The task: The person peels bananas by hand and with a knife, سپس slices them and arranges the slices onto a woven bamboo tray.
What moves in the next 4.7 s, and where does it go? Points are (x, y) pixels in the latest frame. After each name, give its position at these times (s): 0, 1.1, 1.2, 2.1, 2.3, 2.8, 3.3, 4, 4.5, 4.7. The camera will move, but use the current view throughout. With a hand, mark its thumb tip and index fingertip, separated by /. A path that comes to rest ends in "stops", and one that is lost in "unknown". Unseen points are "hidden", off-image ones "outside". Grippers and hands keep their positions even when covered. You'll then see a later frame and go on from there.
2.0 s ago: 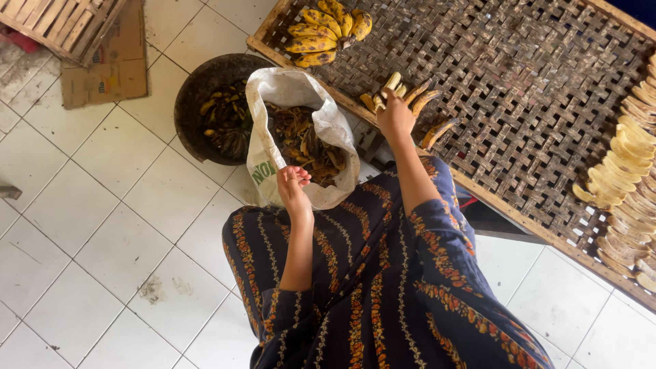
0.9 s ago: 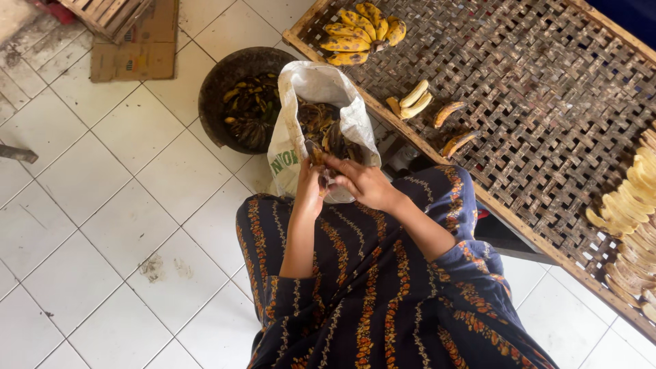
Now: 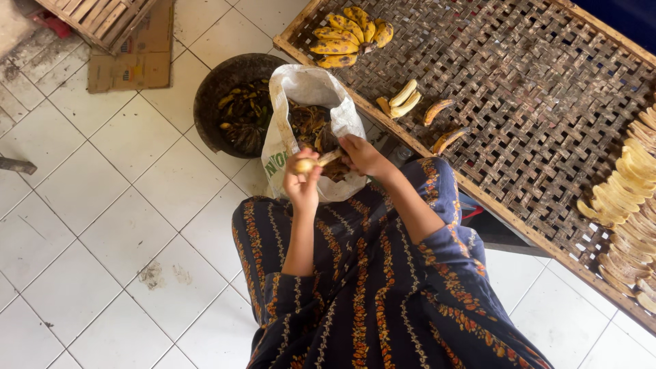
knife with teal handle: hidden hidden hidden (360, 176) (343, 182) (302, 199) (303, 197) (309, 182) (359, 172) (323, 166)
small ripe banana: (314, 162) (299, 176) (292, 177) (308, 183) (302, 181) (283, 182) (286, 182) (299, 183) (309, 178) (311, 180)
left hand: (316, 161)/(308, 152) (293, 158)/(291, 144) (276, 157)/(279, 141) (294, 154)/(311, 162) (288, 154)/(303, 161) (264, 167)/(273, 168) (270, 170)/(278, 169) (285, 167)/(295, 166) (296, 161)/(307, 152) (299, 161)/(308, 159)
right hand: (341, 139)/(341, 146) (345, 133)/(341, 142) (337, 145)/(342, 142) (346, 157)/(344, 165) (342, 168)/(347, 145) (308, 200)/(295, 184) (309, 202)/(297, 185) (312, 189)/(299, 167) (317, 163)/(309, 148) (315, 179)/(309, 153)

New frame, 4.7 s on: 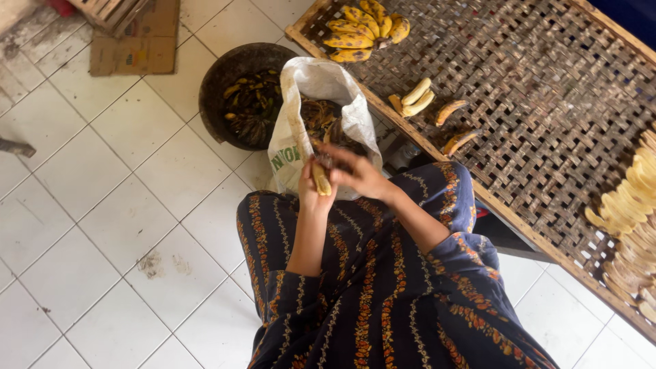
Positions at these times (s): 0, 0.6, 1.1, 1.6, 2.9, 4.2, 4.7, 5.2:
knife with teal handle: (333, 164) (409, 154) (452, 148) (344, 158) (357, 162) (347, 163) (359, 164) (364, 161)
small ripe banana: (321, 178) (432, 97) (435, 109) stops
small ripe banana: (449, 111) (449, 111) (456, 105) (332, 153) (336, 158) (323, 162) (315, 165) (329, 183)
left hand: (308, 157)/(317, 155) (333, 165)/(341, 150) (326, 167)/(335, 156) (320, 152)/(336, 145) (336, 161)/(330, 150) (328, 165)/(316, 136) (321, 173)/(312, 153) (334, 180)/(330, 145)
right hand: (325, 177)/(320, 151) (404, 117)/(408, 103) (435, 108)/(441, 106) (347, 165)/(342, 146) (351, 137)/(344, 150) (338, 165)/(340, 167) (351, 148)/(351, 157) (355, 147)/(354, 156)

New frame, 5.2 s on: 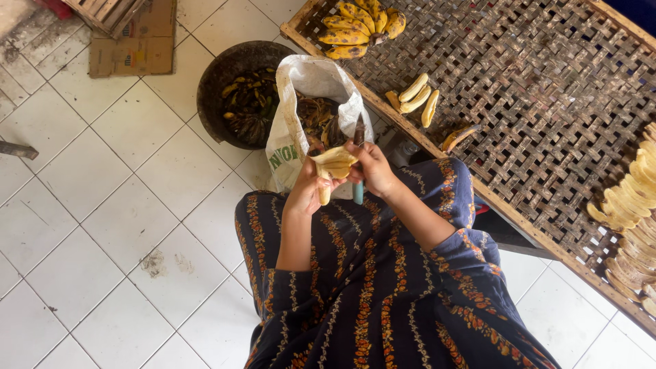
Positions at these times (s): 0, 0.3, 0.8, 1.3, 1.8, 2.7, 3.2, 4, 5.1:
knife with teal handle: (359, 162) (339, 174) (306, 193) (309, 193) (321, 181) (379, 125) (471, 150) (337, 164) (356, 169)
small ripe banana: (324, 184) (301, 173) (283, 179) (286, 181) (307, 184) (378, 121) (416, 105) stops
small ripe banana: (458, 137) (458, 137) (458, 137) (458, 137) (458, 137) (458, 137) (444, 136) (313, 142) (326, 159)
left hand: (329, 181)/(325, 146) (299, 159)/(292, 150) (259, 168)/(269, 168) (265, 169)/(276, 168) (289, 163)/(302, 161) (309, 159)/(313, 149) (303, 162)/(308, 155) (313, 150)/(320, 143) (332, 162)/(323, 149)
right hand: (349, 148)/(349, 157) (342, 146)/(342, 144) (311, 197)/(297, 179) (309, 197)/(296, 178) (319, 183)/(309, 168) (373, 125)/(371, 121) (439, 123)/(449, 119) (336, 175)/(330, 148) (342, 138)/(337, 150)

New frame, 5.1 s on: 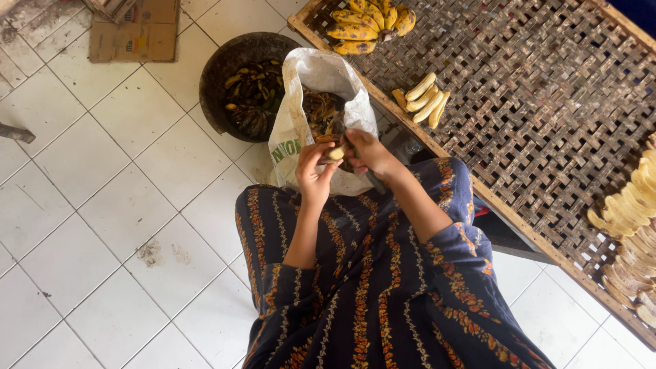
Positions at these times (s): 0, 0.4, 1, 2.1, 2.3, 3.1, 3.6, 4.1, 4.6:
knife with teal handle: (363, 166) (333, 152) (356, 145) (308, 186) (307, 186) (325, 159) (327, 175) (407, 113) (400, 108)
small ripe banana: (335, 154) (310, 154) (326, 151) (290, 170) (291, 171) (315, 172) (316, 166) (416, 101) (416, 104)
left hand: (340, 157)/(331, 144) (292, 146)/(305, 140) (325, 154)/(319, 131) (270, 161)/(278, 155) (270, 161)/(278, 156) (296, 156)/(308, 146) (301, 150)/(310, 149) (316, 158)/(321, 144) (303, 163)/(309, 150)
right hand: (350, 133)/(344, 145) (327, 162)/(325, 140) (345, 143)/(342, 154) (311, 191)/(298, 169) (313, 191)/(299, 170) (322, 171)/(309, 149) (324, 181)/(316, 158) (399, 114)/(406, 103) (382, 69)/(385, 74)

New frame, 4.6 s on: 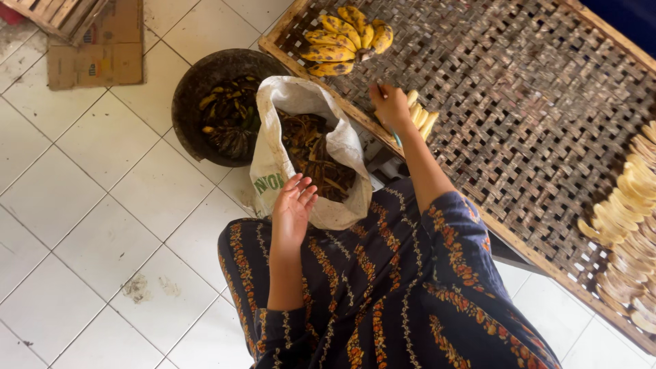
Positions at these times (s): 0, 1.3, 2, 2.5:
knife with teal handle: (392, 125) (410, 107) (481, 186) (490, 188)
bunch of spotted yellow bananas: (343, 41) (384, 54) (472, 154) (509, 171)
left hand: (293, 190)/(299, 176) (289, 184)/(297, 171) (304, 188)/(316, 175) (336, 190)/(347, 179)
right hand: (371, 86)/(375, 91) (424, 59)/(422, 63) (503, 148)/(494, 149) (443, 172)/(457, 146)

